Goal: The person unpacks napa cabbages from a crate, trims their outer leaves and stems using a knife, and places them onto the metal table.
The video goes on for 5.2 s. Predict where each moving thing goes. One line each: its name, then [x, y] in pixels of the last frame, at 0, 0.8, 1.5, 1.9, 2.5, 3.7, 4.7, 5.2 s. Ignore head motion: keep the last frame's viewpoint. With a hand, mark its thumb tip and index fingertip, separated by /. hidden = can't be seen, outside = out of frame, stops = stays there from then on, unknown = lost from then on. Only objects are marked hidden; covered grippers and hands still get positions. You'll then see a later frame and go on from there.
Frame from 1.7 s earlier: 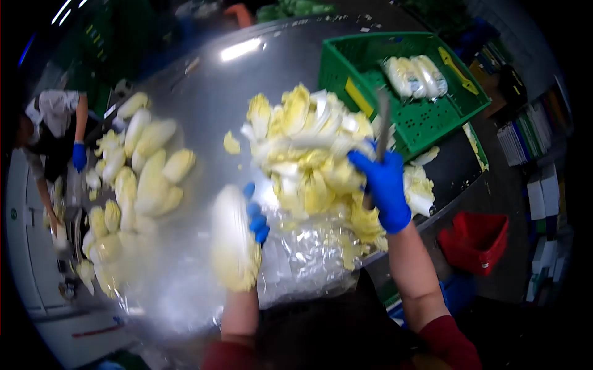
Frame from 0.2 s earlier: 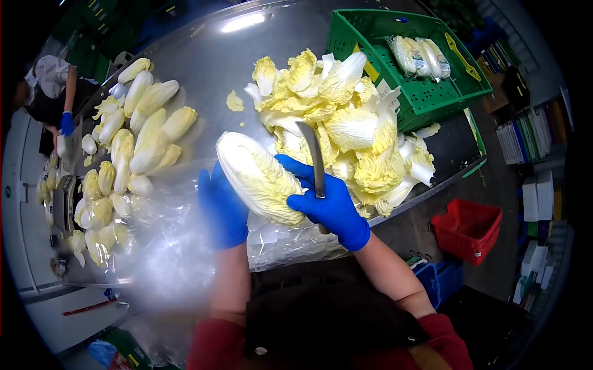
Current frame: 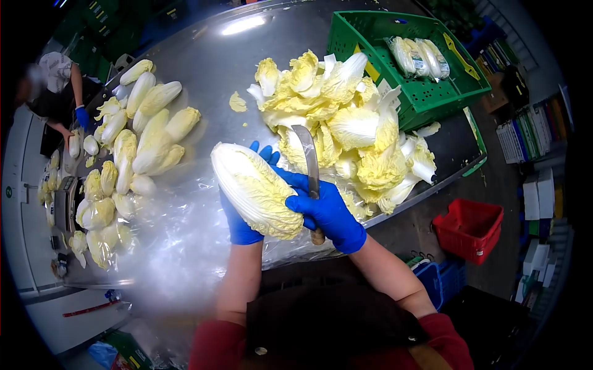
curved knife with wooden handle: [312, 176] [269, 194] [353, 125] [270, 169] [273, 175] [313, 168] [286, 168] [286, 178]
small napa cabbage: [258, 191] [235, 201] [249, 198] [260, 193] [261, 189] [270, 167] [273, 196] [276, 197]
left hand: [227, 166]/[255, 145] [203, 184]/[230, 159] [215, 181]/[249, 162] [234, 181]/[256, 164] [237, 183]/[247, 165] [235, 167]/[252, 150] [231, 191]/[260, 160] [236, 174]/[272, 161]
right hand: [286, 200]/[279, 176] [248, 211]/[254, 167] [333, 129]/[343, 103] [268, 199]/[271, 174] [276, 201]/[278, 171] [290, 201]/[305, 147] [286, 205]/[290, 182] [288, 199]/[290, 177]

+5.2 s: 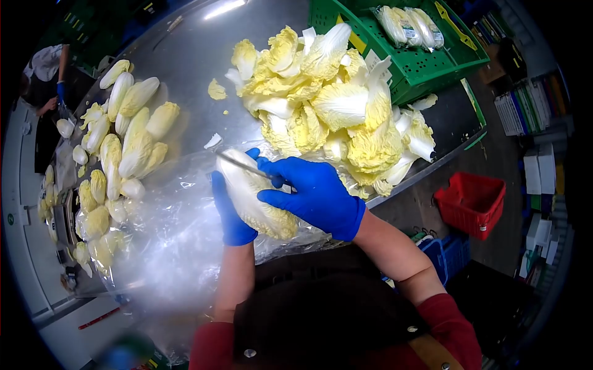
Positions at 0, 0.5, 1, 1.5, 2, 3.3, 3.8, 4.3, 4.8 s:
curved knife with wooden handle: [261, 174] [298, 124] [262, 164] [268, 168] [263, 185] [352, 111] [382, 127] [457, 87] hidden
small napa cabbage: [255, 194] [265, 209] [264, 208] [246, 190] [250, 192] [267, 189] [257, 160] [168, 131] [146, 125]
left hand: [210, 173]/[250, 152] [227, 171]/[283, 170] [222, 171]/[265, 162] [217, 185]/[227, 161] [234, 184]/[237, 158] [215, 162]/[260, 144] [223, 146]/[243, 128] [141, 135]/[154, 122] [150, 144]/[160, 125]
right hand: [265, 197]/[266, 171] [288, 128]/[287, 110] [267, 179]/[276, 173] [270, 202]/[273, 177] [277, 201]/[275, 191] [334, 128]/[335, 115] [357, 143]/[349, 121] [441, 86]/[437, 74] [401, 42]/[408, 40]

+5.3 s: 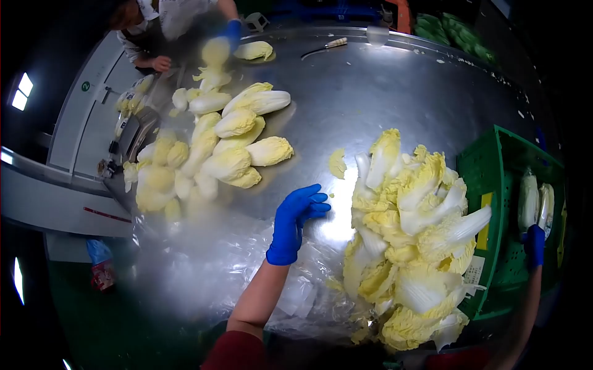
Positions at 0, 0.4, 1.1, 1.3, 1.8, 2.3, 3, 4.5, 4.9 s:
curved knife with wooden handle: hidden hidden outside outside [284, 271] [318, 291] [284, 307] [351, 303] [350, 307]
large napa cabbage: [528, 203] [526, 268] [347, 308] [264, 264] [280, 290] [285, 284] [287, 279] [274, 281] [278, 284]
pale green napa cabbage: [545, 237] [550, 263] [322, 290] [293, 307] [266, 304] [272, 305] [269, 306] hidden hidden
clear plastic cabbage bag: [528, 203] [536, 268] [343, 299] [279, 289] [275, 294] [281, 295] [282, 294] [288, 290] [289, 285]
left hand: [303, 198]/[318, 188] [372, 278]/[392, 268] [312, 302]/[334, 279] [242, 309]/[259, 265] [264, 299]/[274, 270] [267, 279]/[269, 266] [269, 280]/[269, 268] [299, 330]/[293, 319] [296, 328]/[303, 319]

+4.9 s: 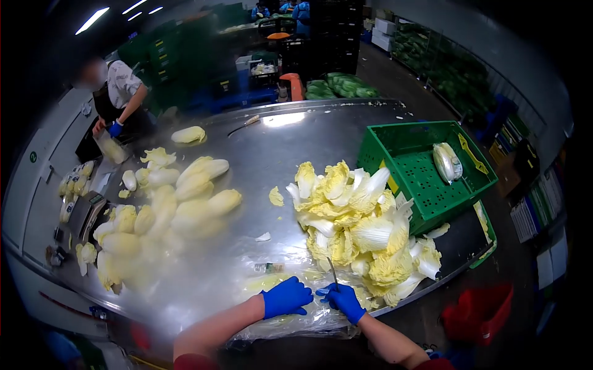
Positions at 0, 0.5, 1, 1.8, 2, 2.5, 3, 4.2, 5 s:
curved knife with wooden handle: [335, 276] [325, 274] [317, 275] [314, 281] [313, 282] [312, 278] [335, 277] [320, 277] [356, 266]
large napa cabbage: [264, 283] [264, 283] [264, 283] [264, 283] [264, 283] [264, 283] [264, 283] [268, 289] [292, 267]
clear plastic cabbage bag: [278, 289] [275, 293] [276, 290] [276, 290] [276, 289] [269, 292] [266, 294] [315, 298] [315, 298]
left hand: [304, 311]/[305, 301] [308, 323]/[307, 321] [311, 332]/[310, 327] [305, 323]/[303, 321] [300, 324]/[298, 322] [218, 311]/[210, 309] [189, 292]/[191, 292] [234, 295]/[224, 279] [278, 264]/[288, 245]
right hand: [323, 292]/[322, 295] [311, 290]/[308, 292] [313, 286]/[311, 292] [311, 287]/[315, 283] [311, 287]/[315, 284] [311, 285]/[316, 283] [323, 282]/[317, 279] [300, 297]/[302, 272] [335, 284]/[336, 258]

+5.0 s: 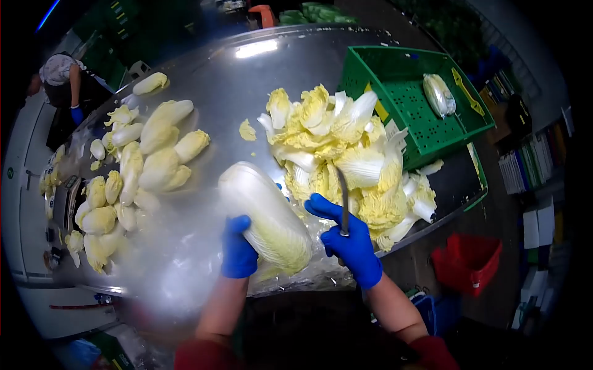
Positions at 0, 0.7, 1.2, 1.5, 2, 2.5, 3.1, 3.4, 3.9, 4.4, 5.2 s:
curved knife with wooden handle: [345, 213] [303, 228] [302, 237] [308, 229] [322, 222] [342, 122] [326, 232] [320, 217] [312, 220] [383, 131] [299, 207]
large napa cabbage: [265, 217] [259, 221] [254, 225] [253, 220] [257, 222] [295, 243] [257, 198] [258, 207] [257, 205] [280, 244] [275, 231]
cabbage leaf with broad white rib: hidden hidden hidden hidden [299, 244] [323, 144] [335, 147] stops
curled cabbage leaf: hidden hidden hidden hidden hidden hidden hidden hidden [276, 220] [343, 114] [316, 103]
left hand: [246, 217]/[259, 189] [222, 203]/[258, 181] [216, 210]/[250, 182] [213, 206]/[243, 180] [217, 202]/[243, 178] [270, 215]/[321, 216] [201, 200]/[227, 179] [209, 195]/[244, 167] [216, 194]/[233, 176] [254, 206]/[300, 201] [264, 220]/[263, 199]
right hand: [319, 237]/[318, 203] [288, 251]/[285, 228] [292, 265]/[293, 232] [298, 258]/[301, 251] [310, 256]/[307, 255] [328, 117]/[324, 122] [297, 243]/[305, 201] [303, 228]/[298, 217] [302, 242]/[309, 229] [375, 109]/[364, 103] [292, 238]/[294, 210]

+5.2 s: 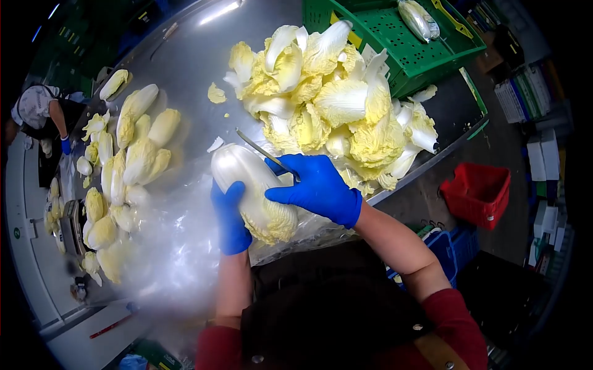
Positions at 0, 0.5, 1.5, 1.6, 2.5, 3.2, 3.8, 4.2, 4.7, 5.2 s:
curved knife with wooden handle: [272, 158] [263, 161] [313, 158] [305, 157] [290, 170] [269, 175] [279, 162] [329, 82] [290, 164] [317, 133]
large napa cabbage: [254, 192] [253, 197] [239, 157] [237, 160] [224, 165] [249, 192] [270, 215] [270, 201] [244, 185] [248, 190]
narrow yellow cabbage leaf: [278, 205] [276, 208] [265, 20] stops
left hand: [235, 183]/[235, 160] [239, 186]/[229, 163] [176, 179]/[204, 147] [185, 158]/[203, 131] [172, 179]/[196, 138] [206, 164]/[247, 148] [235, 175]/[268, 171] [230, 169]/[277, 162] [209, 160]/[240, 146] [243, 186]/[246, 151]
right hand: [271, 197]/[269, 163] [275, 191]/[274, 173] [280, 193]/[283, 140] [285, 185]/[278, 163] [270, 180]/[277, 193] [283, 195]/[271, 136] [276, 174]/[268, 147] [305, 85]/[300, 101] [273, 208]/[291, 191] [307, 155]/[311, 129]

